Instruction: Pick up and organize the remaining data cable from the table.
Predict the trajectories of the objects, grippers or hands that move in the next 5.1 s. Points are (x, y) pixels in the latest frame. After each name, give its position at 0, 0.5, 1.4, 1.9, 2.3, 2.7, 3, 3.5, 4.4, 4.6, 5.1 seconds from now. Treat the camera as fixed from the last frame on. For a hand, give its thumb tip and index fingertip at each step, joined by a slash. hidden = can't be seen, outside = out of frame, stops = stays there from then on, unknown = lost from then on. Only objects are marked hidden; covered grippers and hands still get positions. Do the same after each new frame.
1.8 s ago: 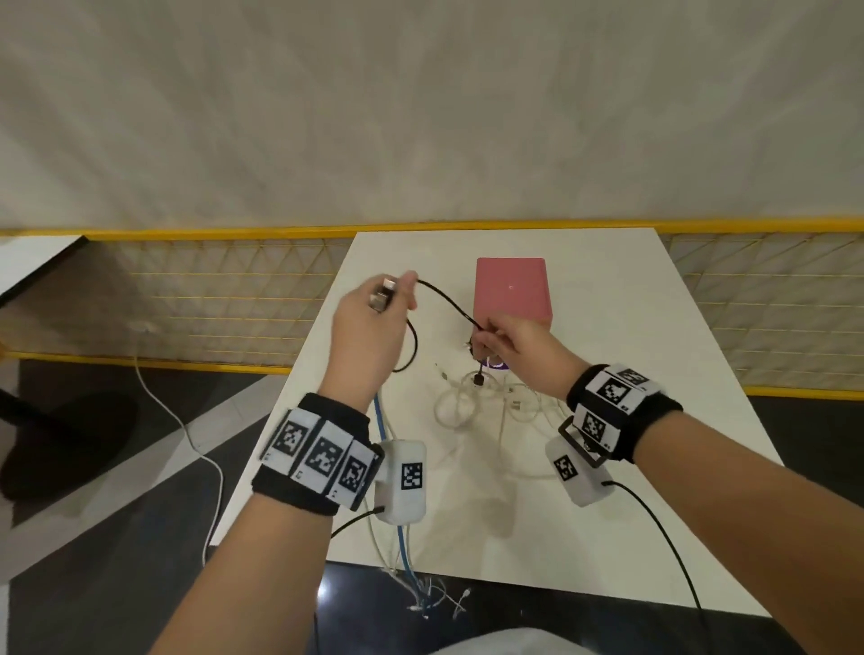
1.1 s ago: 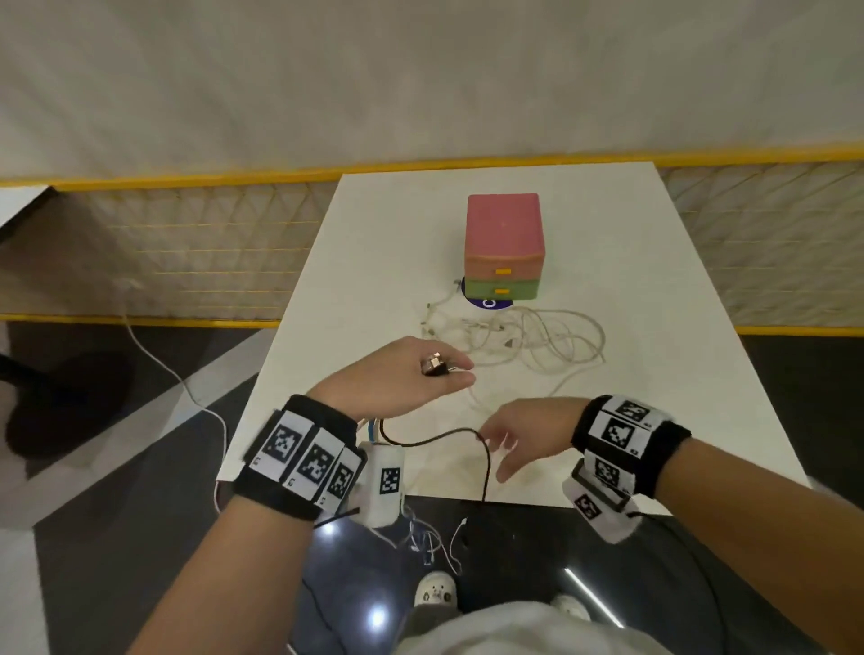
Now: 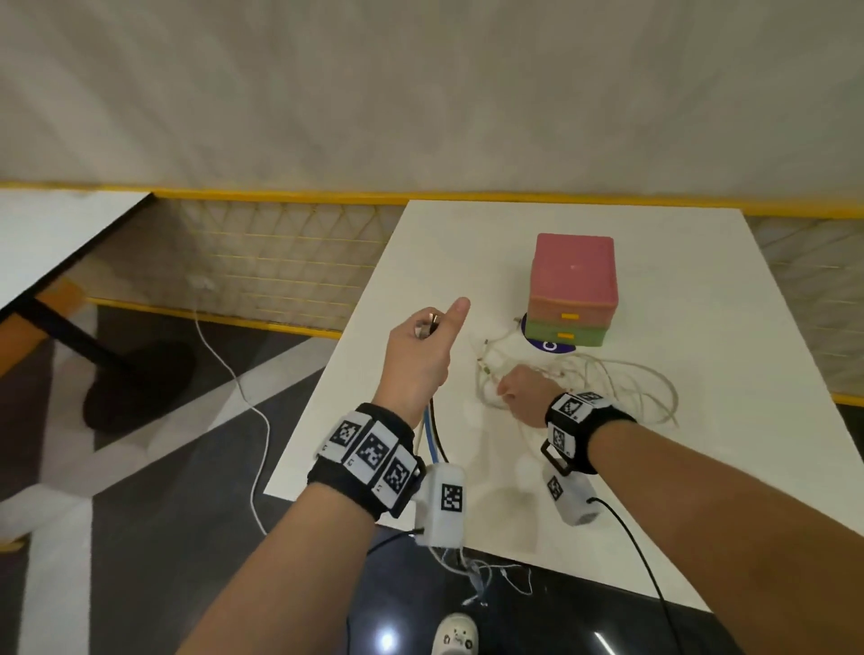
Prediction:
bundle of white, blue and black cables: (432, 432) (426, 428) (461, 385) (424, 382) (452, 384) (467, 399) (442, 502) (460, 510) (462, 506) (463, 503) (428, 492)
white data cable: (607, 381) (592, 382) (524, 365) (586, 208) (560, 267) (551, 304) (556, 253) (544, 239) (563, 288) (550, 262) (529, 201)
left hand: (462, 300)/(427, 342) (445, 295)/(409, 333) (454, 229)/(457, 268) (460, 236)/(443, 258) (505, 241)/(507, 278) (549, 281)/(546, 287) (474, 260)/(463, 248) (517, 232)/(499, 233) (555, 254)/(537, 250) (506, 210)/(495, 244) (443, 235)/(438, 271)
right hand: (510, 393)/(502, 394) (520, 403)/(507, 406) (527, 374)/(523, 393) (586, 204)/(584, 227) (554, 255)/(548, 274) (562, 276)/(546, 265) (608, 288)/(591, 299) (556, 238)/(543, 218) (542, 238)/(536, 245) (564, 278)/(570, 294) (612, 172)/(595, 186)

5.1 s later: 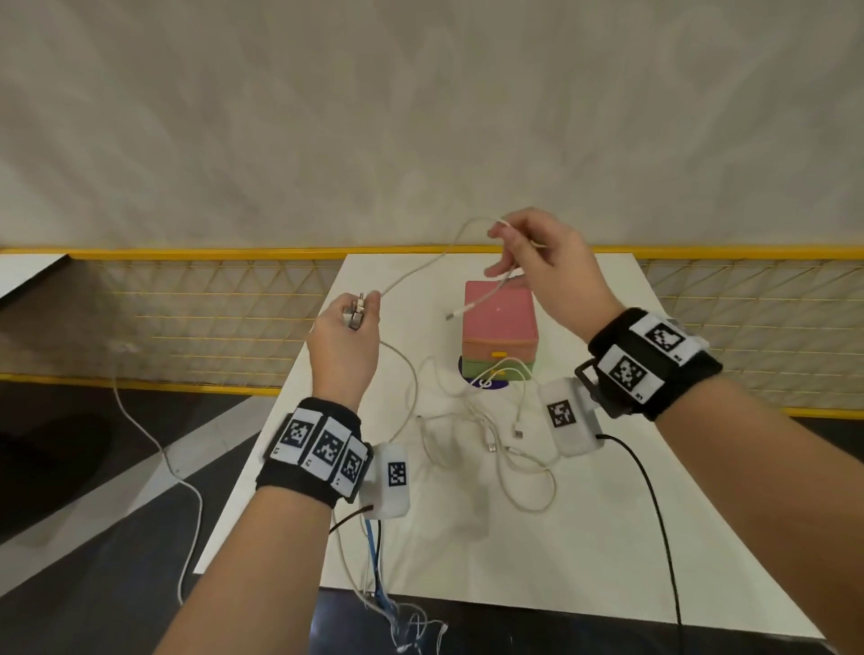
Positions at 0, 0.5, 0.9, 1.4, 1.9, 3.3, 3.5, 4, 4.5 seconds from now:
bundle of white, blue and black cables: (371, 537) (370, 489) (389, 550) (424, 509) (383, 523) (422, 441) (419, 429) (397, 523) (405, 531)
white data cable: (439, 257) (461, 494) outside hidden hidden hidden hidden hidden hidden
white data cable: (520, 479) (520, 479) (520, 479) (520, 479) (509, 464) (474, 428) (470, 442) (471, 316) (505, 303)
left hand: (372, 287)/(370, 319) (461, 378)/(432, 410) (487, 447)/(485, 457) (410, 346)/(421, 375) (394, 355)/(386, 407) (461, 323)/(459, 324) (449, 295)/(449, 313) (479, 342)/(462, 354) (470, 319)/(459, 282)
right hand: (507, 231)/(496, 242) (465, 589)/(468, 584) (495, 487)/(457, 451) (444, 555)/(449, 570) (518, 461)/(512, 464) (474, 348)/(469, 343) (442, 394)/(436, 409) (471, 320)/(478, 339) (485, 326)/(490, 350)

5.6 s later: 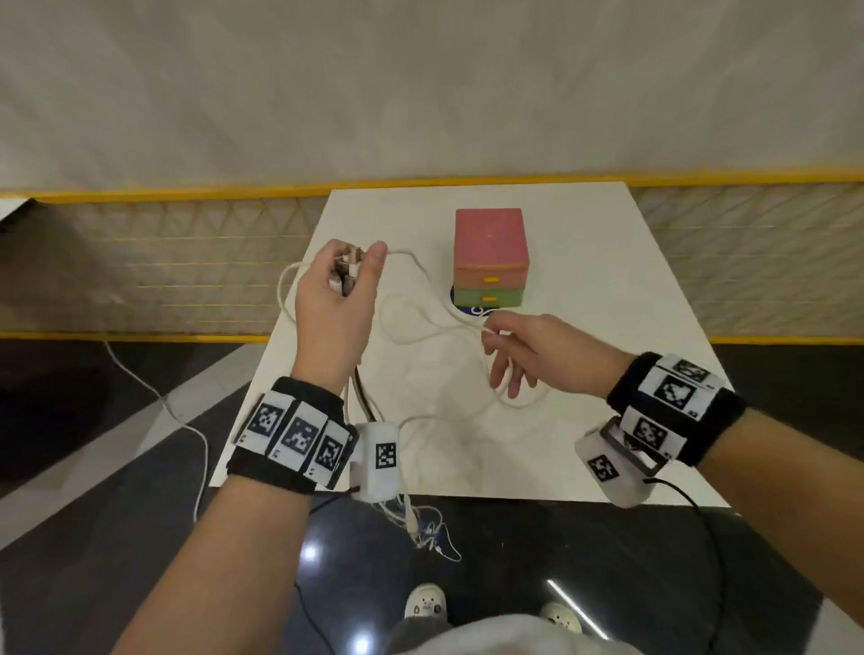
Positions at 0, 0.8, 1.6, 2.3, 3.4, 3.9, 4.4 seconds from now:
bundle of white, blue and black cables: (362, 398) (449, 456) (419, 413) (443, 401) (401, 421) (378, 414) (393, 408)
white data cable: (452, 308) (466, 465) hidden hidden hidden hidden hidden
white data cable: (432, 331) (432, 331) (432, 331) (494, 356) (479, 403) (448, 326) (426, 229)
left hand: (379, 238)/(367, 276) (492, 317)/(481, 330) (415, 254)/(421, 254) (489, 282)/(481, 301) (394, 248)/(393, 259) (371, 238)/(368, 248) (381, 232)/(383, 246)
right hand: (493, 334)/(495, 353) (430, 412)/(421, 383) (513, 429)/(499, 404) (506, 344)/(490, 335) (489, 416)/(509, 448) (445, 352)/(455, 408) (508, 68)/(438, 170)

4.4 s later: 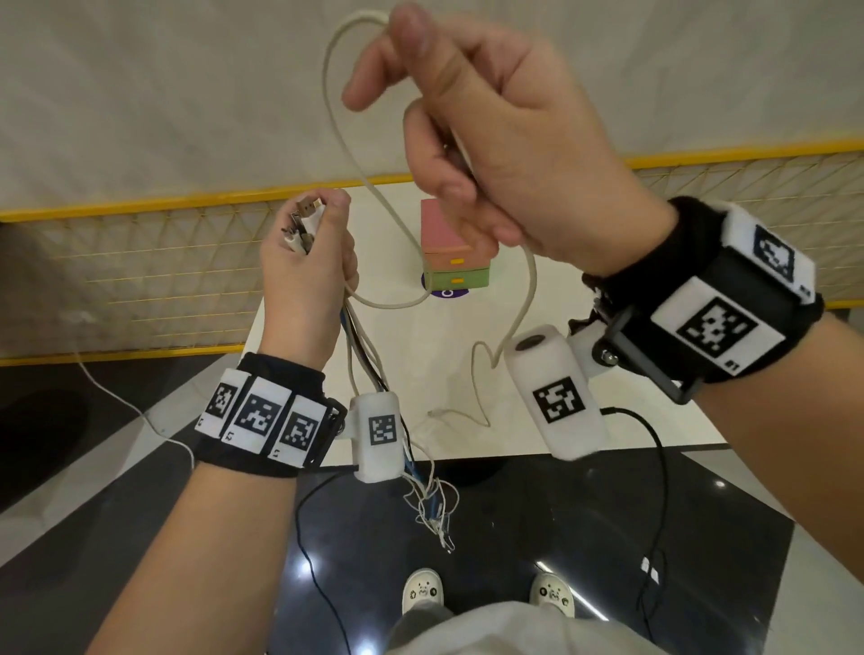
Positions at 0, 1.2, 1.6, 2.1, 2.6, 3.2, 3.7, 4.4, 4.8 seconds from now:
bundle of white, blue and black cables: (362, 354) (357, 373) (366, 372) (369, 378) (376, 380) (382, 359) (386, 355) (385, 372) (439, 385)
white data cable: (371, 182) (410, 358) (440, 344) (421, 374) (450, 396) (450, 313) (447, 364) (461, 385) hidden
left hand: (339, 198)/(341, 209) (402, 247)/(391, 276) (426, 253)/(422, 280) (419, 253)/(415, 281) (454, 274)/(449, 303) (422, 232)/(417, 244) (419, 217)/(416, 229) (422, 233)/(419, 244) (460, 246)/(451, 255)
right hand: (404, 33)/(363, 114) (468, 440)/(459, 409) (423, 398)/(428, 405) (451, 427)/(444, 421) (477, 475)/(472, 469) (471, 356)/(435, 370) (454, 393)/(456, 413) (436, 435)/(411, 369) (399, 339)/(403, 353)

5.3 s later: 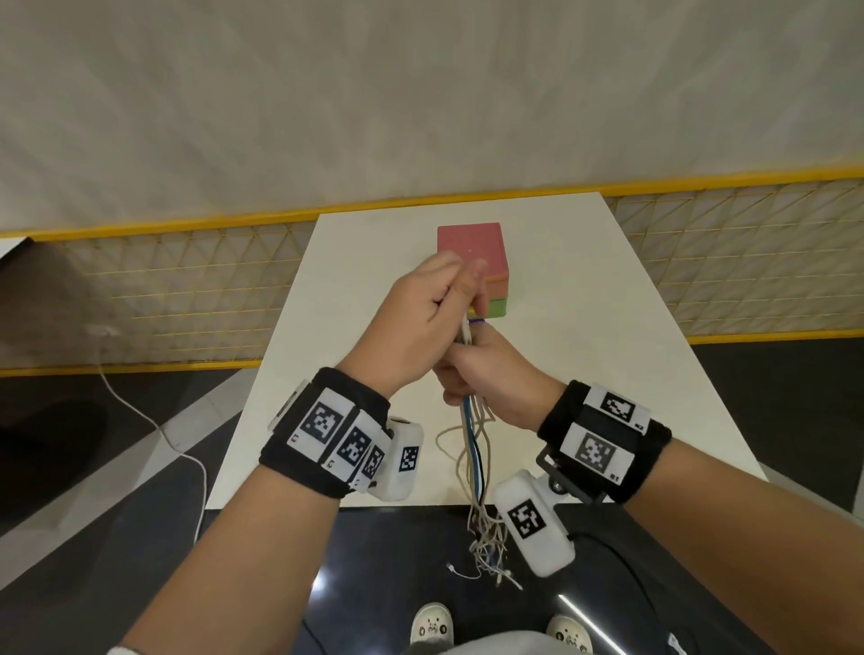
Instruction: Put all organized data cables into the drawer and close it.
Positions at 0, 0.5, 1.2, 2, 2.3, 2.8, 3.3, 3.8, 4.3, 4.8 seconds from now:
bundle of white, blue and black cables: (473, 425) (481, 394) (547, 392) (496, 343) (445, 288) (483, 311) (450, 289) (456, 295) (427, 281) (426, 320)
left hand: (475, 264)/(476, 311) (435, 205)/(434, 253) (488, 331)/(478, 329) (469, 235)/(459, 275) (406, 186)/(437, 205) (516, 323)/(499, 309) (472, 267)/(452, 299) (498, 270)/(468, 299) (448, 207)/(446, 246) (470, 290)/(460, 305)
right hand: (435, 351)/(452, 357) (428, 342)/(470, 372) (487, 313)/(501, 344) (476, 301)/(481, 332) (480, 328)/(498, 357) (491, 315)/(503, 286) (522, 321)/(518, 340) (465, 316)/(463, 315) (449, 366)/(453, 347) (481, 354)/(478, 329)

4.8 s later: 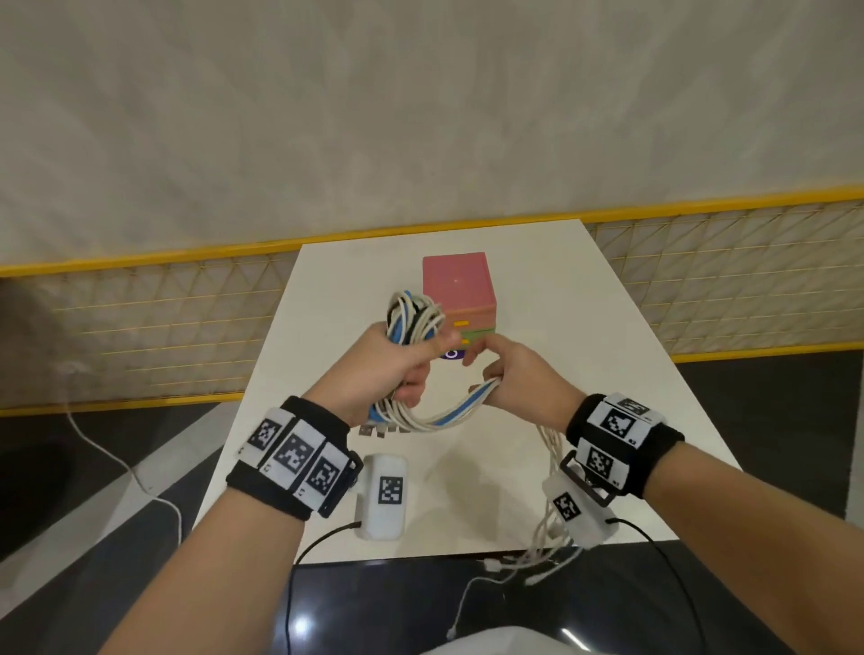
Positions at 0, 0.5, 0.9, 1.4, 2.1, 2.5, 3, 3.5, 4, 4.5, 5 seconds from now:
bundle of white, blue and black cables: (416, 362) (443, 380) (426, 352) (413, 319) (373, 300) (365, 306) (322, 295) (331, 307) (363, 318) (421, 389) (421, 380)
left hand: (461, 333)/(451, 347) (468, 385)/(465, 380) (455, 319)/(434, 355) (440, 291)/(440, 314) (396, 247)/(387, 268) (379, 257)/(369, 268) (330, 242)/(321, 260) (346, 261)/(335, 273) (391, 273)/(386, 293) (462, 386)/(435, 391) (447, 366)/(439, 383)
right hand: (474, 394)/(470, 369) (472, 394)/(466, 374) (473, 366)/(475, 381) (446, 388)/(435, 351) (488, 391)/(464, 401) (492, 406)/(457, 359) (473, 360)/(471, 362) (484, 361)/(465, 355) (407, 394)/(413, 393) (453, 378)/(437, 333) (469, 372)/(464, 373)

